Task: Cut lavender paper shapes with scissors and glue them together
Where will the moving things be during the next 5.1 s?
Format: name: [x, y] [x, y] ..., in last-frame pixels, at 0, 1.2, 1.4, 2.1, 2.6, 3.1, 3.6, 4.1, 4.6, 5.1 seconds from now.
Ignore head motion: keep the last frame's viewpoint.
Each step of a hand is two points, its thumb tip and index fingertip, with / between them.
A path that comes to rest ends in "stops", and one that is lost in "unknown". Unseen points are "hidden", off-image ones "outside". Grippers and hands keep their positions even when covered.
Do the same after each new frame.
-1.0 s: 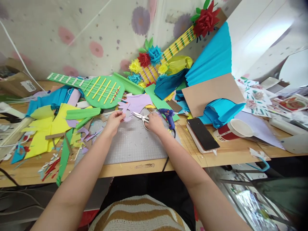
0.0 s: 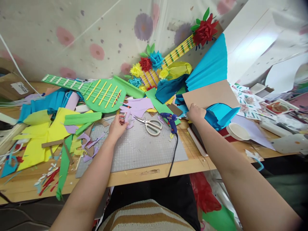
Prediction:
brown cardboard sheet with curved cutout: [211, 95] [167, 66] [176, 71] [179, 75] [138, 103] [133, 119] [111, 97] [106, 117] [112, 124] [118, 131]
folded green crepe paper strip: [83, 119] [83, 119] [75, 121] [48, 121] [59, 119] stops
yellow crepe paper: [38, 137] [38, 137] [38, 137] [15, 144] [11, 146] stops
right hand: [189, 111]/[192, 108] [164, 103]/[161, 104] [167, 102]/[164, 103] [173, 104]/[170, 105] [144, 133]/[145, 135] [138, 148]/[140, 148] [147, 128]/[150, 130] [150, 129]/[150, 126] [152, 126]/[152, 124] [150, 129]/[150, 121]

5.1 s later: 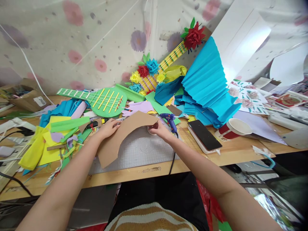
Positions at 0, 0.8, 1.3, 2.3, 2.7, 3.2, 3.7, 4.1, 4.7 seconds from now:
brown cardboard sheet with curved cutout: [120, 132] [121, 135] [119, 135] [123, 133] [122, 131] [125, 133] [127, 135] stops
black and yellow utility knife: [95, 123] [95, 123] [95, 123] [95, 123] [95, 123] [95, 123] [104, 119] [103, 118] [95, 107]
green paper guitar: [103, 101] [104, 100] [99, 87] stops
lavender paper sheet with cut edges: [140, 107] [140, 107] [140, 107] [130, 104] [130, 108] [129, 113] [129, 113] [134, 107] [130, 103]
folded green crepe paper strip: [70, 124] [70, 124] [70, 124] [70, 124] [70, 124] [70, 124] [70, 124] [70, 124] [71, 117]
narrow yellow paper strip: hidden hidden hidden hidden hidden hidden [114, 117] [115, 116] [119, 111]
left hand: [119, 126]/[121, 123] [113, 120]/[115, 118] [108, 115]/[106, 105] [115, 108]/[116, 108] unknown
right hand: [150, 129]/[150, 121] [146, 126]/[149, 130] [135, 130]/[135, 117] [140, 130]/[145, 122] [140, 129]/[147, 123] [138, 132]/[139, 121] [136, 136]/[138, 126] [136, 119]/[141, 113] [134, 112]/[133, 111]

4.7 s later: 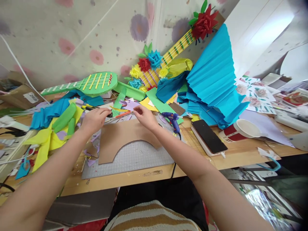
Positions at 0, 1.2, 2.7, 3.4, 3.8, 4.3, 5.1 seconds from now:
black and yellow utility knife: [90, 108] [136, 114] [155, 112] [155, 111] [154, 108] [154, 87] [134, 88]
lavender paper sheet with cut edges: [131, 105] [131, 105] [119, 93] [113, 105] stops
folded green crepe paper strip: [64, 118] [68, 127] stops
narrow yellow paper strip: [118, 110] [94, 103] [89, 106] stops
flat green paper strip: [119, 101] [119, 101] [119, 101] [119, 101] [119, 101] [119, 101] [107, 91]
left hand: [105, 116]/[111, 113] [99, 114]/[99, 110] [114, 99]/[114, 98] [138, 110]/[140, 105] [135, 99]/[137, 93] [119, 107]/[125, 102] [116, 104]/[115, 98]
right hand: [134, 111]/[133, 110] [135, 107]/[135, 113] [151, 118]/[153, 116] [151, 118]/[153, 117] [150, 116]/[153, 115] [150, 95]/[154, 93] [133, 99]/[136, 96]

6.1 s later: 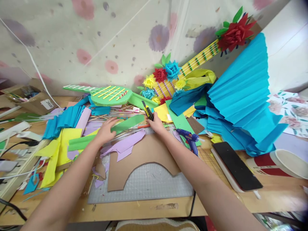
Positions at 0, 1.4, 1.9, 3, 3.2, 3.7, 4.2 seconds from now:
brown cardboard sheet with curved cutout: [142, 153] [142, 153] [142, 153] [120, 107] [120, 111] [145, 132] [167, 118]
black and yellow utility knife: [148, 112] [156, 118] [152, 126] [170, 119] [164, 123] [157, 134] [177, 127]
lavender paper sheet with cut edges: [126, 144] [126, 151] [96, 154] stops
flat green paper strip: [128, 123] [116, 116] [116, 116] hidden hidden hidden hidden
left hand: [114, 131]/[119, 119] [145, 141]/[144, 131] [130, 130]/[129, 120] [107, 108]/[105, 107] [107, 108]/[107, 109] [129, 132]/[131, 131] [139, 141]/[141, 132]
right hand: [148, 121]/[149, 115] [156, 126]/[156, 119] [150, 136]/[154, 130] [163, 125]/[165, 125] [159, 128]/[161, 129] [153, 145]/[156, 139] [173, 136]/[174, 132]

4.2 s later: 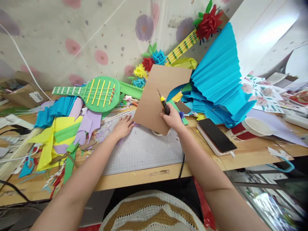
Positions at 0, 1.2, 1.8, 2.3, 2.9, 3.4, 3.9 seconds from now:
brown cardboard sheet with curved cutout: [155, 98] [155, 95] [149, 108] [140, 115] [124, 101] [130, 107] [134, 111]
white-handled scissors: [156, 133] [156, 133] hidden hidden [152, 125] [149, 108] [153, 111]
black and yellow utility knife: [165, 105] [157, 105] [158, 110] [147, 116] [154, 118] [153, 98] [160, 109]
left hand: [132, 124]/[134, 118] [134, 122]/[129, 114] [121, 122]/[121, 114] [126, 118]/[120, 110] [114, 114]/[109, 106] [117, 116]/[116, 109] [121, 118]/[121, 111]
right hand: [162, 114]/[162, 111] [157, 112]/[157, 108] [157, 117]/[156, 114] [150, 123]/[149, 118] [155, 127]/[160, 121] [152, 107]/[156, 102] [154, 113]/[156, 112]

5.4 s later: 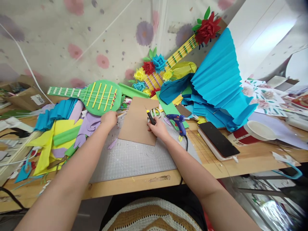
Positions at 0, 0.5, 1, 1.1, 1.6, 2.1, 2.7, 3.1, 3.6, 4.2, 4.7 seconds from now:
black and yellow utility knife: [151, 117] [154, 116] [155, 116] [157, 115] [151, 125] [152, 126] [152, 124] [153, 125] [155, 123] stops
thin wooden stick: hidden [120, 116] [139, 127] [144, 130] [143, 134] [138, 132] stops
right hand: [149, 124]/[150, 122] [150, 124]/[152, 122] [151, 122]/[152, 121] [152, 122]/[153, 120] [153, 137]/[153, 130] [156, 138]/[155, 132] [155, 135]/[155, 130] [155, 136]/[155, 131] [158, 134]/[158, 130] stops

